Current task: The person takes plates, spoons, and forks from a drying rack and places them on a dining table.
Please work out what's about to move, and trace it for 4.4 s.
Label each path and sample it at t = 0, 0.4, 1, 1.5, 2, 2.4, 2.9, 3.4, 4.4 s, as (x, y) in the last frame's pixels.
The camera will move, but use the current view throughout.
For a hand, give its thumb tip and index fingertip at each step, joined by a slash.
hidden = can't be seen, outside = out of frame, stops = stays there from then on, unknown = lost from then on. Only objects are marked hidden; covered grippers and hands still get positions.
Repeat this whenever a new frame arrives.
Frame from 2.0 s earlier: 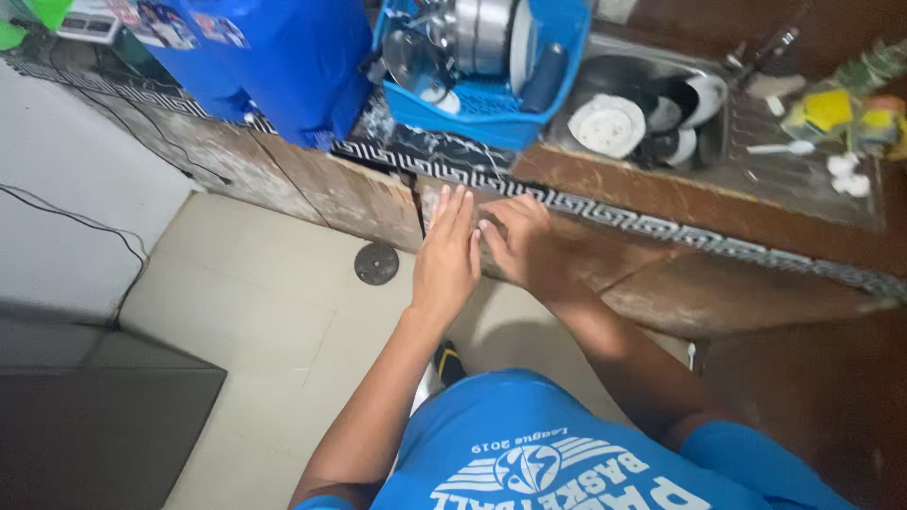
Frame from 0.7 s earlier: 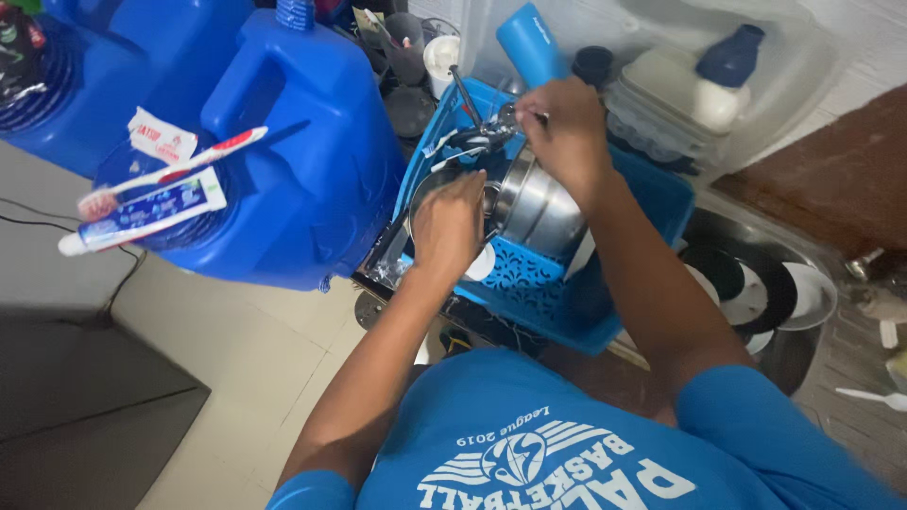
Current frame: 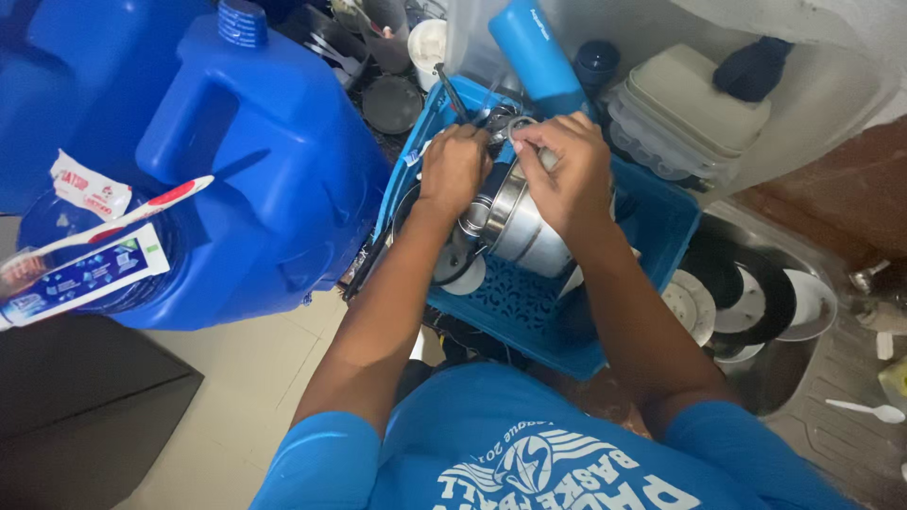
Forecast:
silver metal fork: hidden hidden hidden hidden (367, 287) (277, 495) outside outside outside
left hand: (483, 154)/(483, 145) (449, 146)/(439, 144) (429, 168)/(428, 157) (393, 170)/(385, 170) (348, 249)/(343, 247) (252, 463)/(253, 453) outside outside outside
right hand: (517, 144)/(517, 138) (506, 152)/(506, 143) (456, 188)/(455, 151) (465, 120)/(470, 95) (422, 215)/(403, 193) (331, 407)/(326, 393) outside outside outside

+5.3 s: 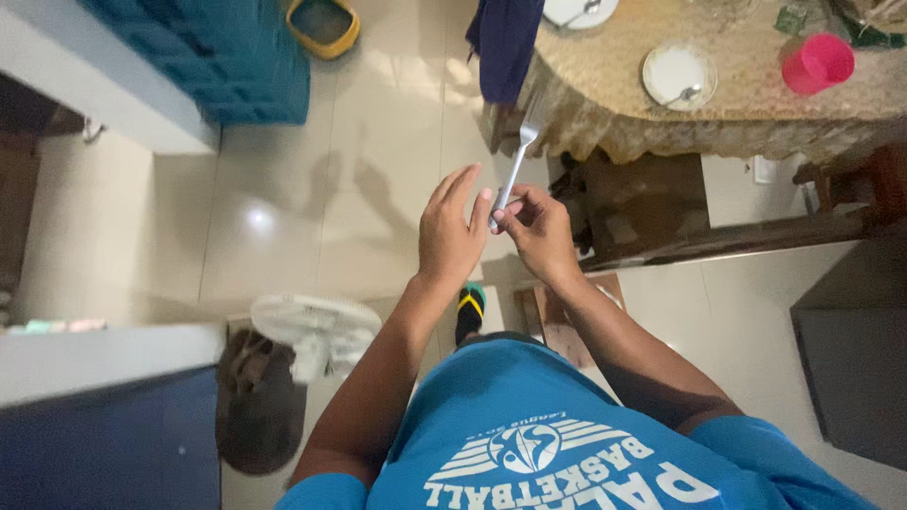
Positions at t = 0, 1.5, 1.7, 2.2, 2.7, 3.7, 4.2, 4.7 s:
silver metal fork: (516, 163) (574, 32) (575, 32) (587, 18) (580, 11) (580, 11) hidden hidden
left hand: (485, 192)/(477, 164) outside outside outside outside (563, 112)/(593, 121) (491, 240)/(516, 259) (469, 341)/(487, 371)
right hand: (495, 211)/(496, 193) (559, 49)/(565, 47) (566, 44)/(571, 42) (572, 38)/(573, 41) outside (556, 118)/(573, 129) (482, 239)/(491, 258) (461, 339)/(464, 366)

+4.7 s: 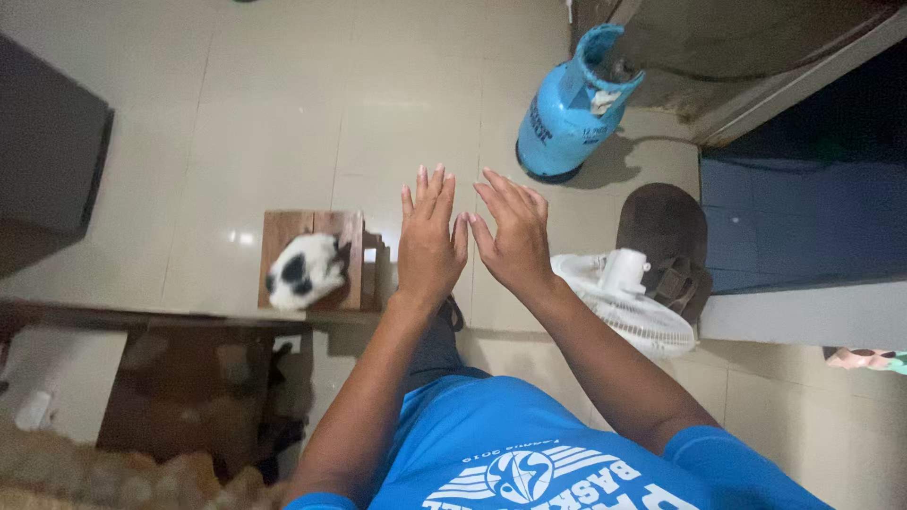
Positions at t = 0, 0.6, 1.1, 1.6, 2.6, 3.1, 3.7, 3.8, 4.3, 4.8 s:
left hand: (463, 217)/(449, 175) outside outside outside outside outside outside outside outside outside
right hand: (473, 220)/(477, 186) outside outside outside outside outside outside outside outside outside

